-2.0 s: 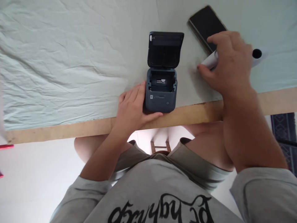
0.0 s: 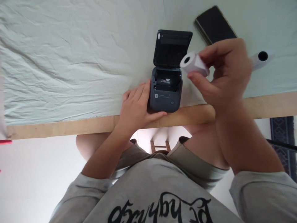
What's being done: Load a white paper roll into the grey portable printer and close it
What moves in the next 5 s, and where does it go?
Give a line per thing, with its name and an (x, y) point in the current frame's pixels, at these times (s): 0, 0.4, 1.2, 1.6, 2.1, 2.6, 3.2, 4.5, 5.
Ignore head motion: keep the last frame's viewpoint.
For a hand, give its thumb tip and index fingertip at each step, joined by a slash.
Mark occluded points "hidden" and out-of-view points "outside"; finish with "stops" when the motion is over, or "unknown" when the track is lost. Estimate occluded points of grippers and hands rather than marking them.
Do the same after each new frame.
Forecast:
white paper roll with narrow core: (194, 64) (169, 73) (162, 87) (166, 89) (167, 97) stops
left hand: (165, 111)/(150, 81) (166, 113)/(150, 82) (167, 113)/(161, 89) (165, 113)/(160, 92) (165, 113)/(160, 94) (166, 113)/(159, 85) (165, 111)/(153, 80) (165, 112)/(154, 81) (164, 107)/(151, 81)
right hand: (188, 73)/(195, 62) (167, 78)/(165, 76) (163, 97)/(168, 103) (187, 67)/(187, 61) (195, 62)/(195, 50) (167, 86)/(164, 71) (170, 80)/(169, 71) (179, 85)/(173, 65) (177, 73)/(180, 61)

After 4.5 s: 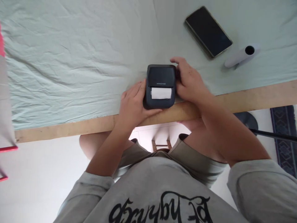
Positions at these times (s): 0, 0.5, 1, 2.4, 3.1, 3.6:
white paper roll with narrow core: (161, 93) (161, 93) (161, 84) (200, 66) (193, 62) (194, 64)
left hand: (162, 109)/(150, 81) (160, 104)/(147, 80) stops
right hand: (173, 82)/(166, 64) (168, 71)/(171, 59) (165, 75)/(163, 76) (183, 76)/(194, 69) (188, 74)/(189, 57) (233, 54)/(258, 41)

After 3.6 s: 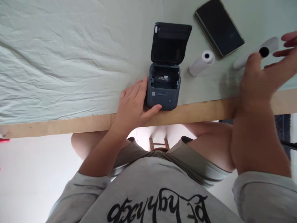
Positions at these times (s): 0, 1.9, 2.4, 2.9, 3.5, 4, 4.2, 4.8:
white paper roll with wide core: (254, 56) hidden (248, 54) (215, 62) (162, 75) (161, 83) (161, 85) (165, 88)
left hand: (161, 105)/(150, 79) (161, 105)/(148, 78) (161, 104)/(149, 78) (161, 105)/(149, 78) (162, 105)/(149, 80) (161, 105)/(158, 86) (160, 105)/(158, 90) (160, 106)/(160, 95)

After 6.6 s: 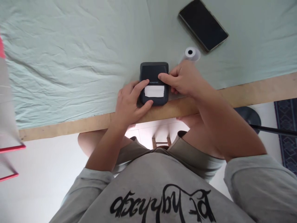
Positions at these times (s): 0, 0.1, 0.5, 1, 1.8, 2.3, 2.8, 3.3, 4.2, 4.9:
white paper roll with wide core: (154, 91) (154, 91) (154, 91) (154, 91) (154, 91) (154, 91) (154, 91) (154, 91) (151, 86) (236, 19)
left hand: (152, 100)/(147, 80) (153, 102)/(141, 74) (158, 109)/(142, 78) (158, 109)/(143, 78) (155, 110)/(138, 79) (155, 112)/(140, 81) (155, 113)/(139, 82) (153, 108)/(137, 82) stops
right hand: (156, 76)/(171, 87) (156, 75)/(169, 87) (156, 74)/(171, 90) (158, 86)/(174, 94) (156, 80)/(173, 91) (154, 81)/(171, 95) (156, 86)/(171, 95) (157, 91)/(174, 92) (154, 81)/(151, 79) (242, 24)/(241, 15)

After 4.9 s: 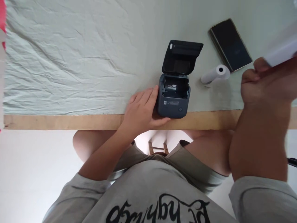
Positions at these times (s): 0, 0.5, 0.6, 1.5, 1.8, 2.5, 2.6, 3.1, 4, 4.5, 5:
white paper roll with narrow core: (215, 75) (215, 75) (215, 75) (215, 75) (216, 75) (201, 86) (201, 86) (199, 85) (179, 82) (174, 86) (174, 93)
white paper roll with wide core: (281, 51) (266, 66) (262, 68) (237, 73) stops
left hand: (169, 117)/(159, 88) (167, 117)/(159, 87) (167, 117)/(159, 87) (166, 117)/(159, 86) (167, 117)/(157, 87) (168, 117)/(157, 87) (168, 117)/(157, 87) (168, 117)/(157, 87) (169, 118)/(158, 87) (170, 118)/(159, 87) (168, 117)/(170, 96)
right hand: (281, 56)/(281, 48) (246, 71)/(257, 65) (240, 72)/(252, 69) (223, 83)/(235, 57) (205, 81)/(218, 60) (196, 92)/(194, 82) (194, 94)/(191, 82) (192, 95)/(191, 82) (179, 85)/(175, 83) (179, 88)/(177, 90) (177, 102)/(180, 107)

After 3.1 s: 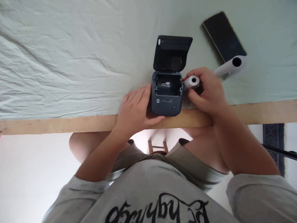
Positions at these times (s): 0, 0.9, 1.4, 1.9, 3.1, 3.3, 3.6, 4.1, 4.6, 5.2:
white paper roll with narrow core: (191, 82) (169, 80) (164, 84) (164, 91) (169, 102) stops
left hand: (163, 116)/(150, 86) (164, 117)/(151, 86) (164, 117)/(152, 86) (162, 115)/(163, 94) (162, 116)/(163, 98) (163, 116)/(162, 91) (162, 116)/(161, 91) (162, 117)/(155, 85) stops
right hand: (186, 92)/(184, 79) (171, 83)/(167, 81) (172, 86)/(169, 88) (169, 100)/(172, 105) (176, 81)/(177, 73) (170, 87)/(171, 76) (169, 90)/(169, 75) (170, 88)/(166, 75) (175, 86)/(171, 70) (175, 122)/(177, 66)

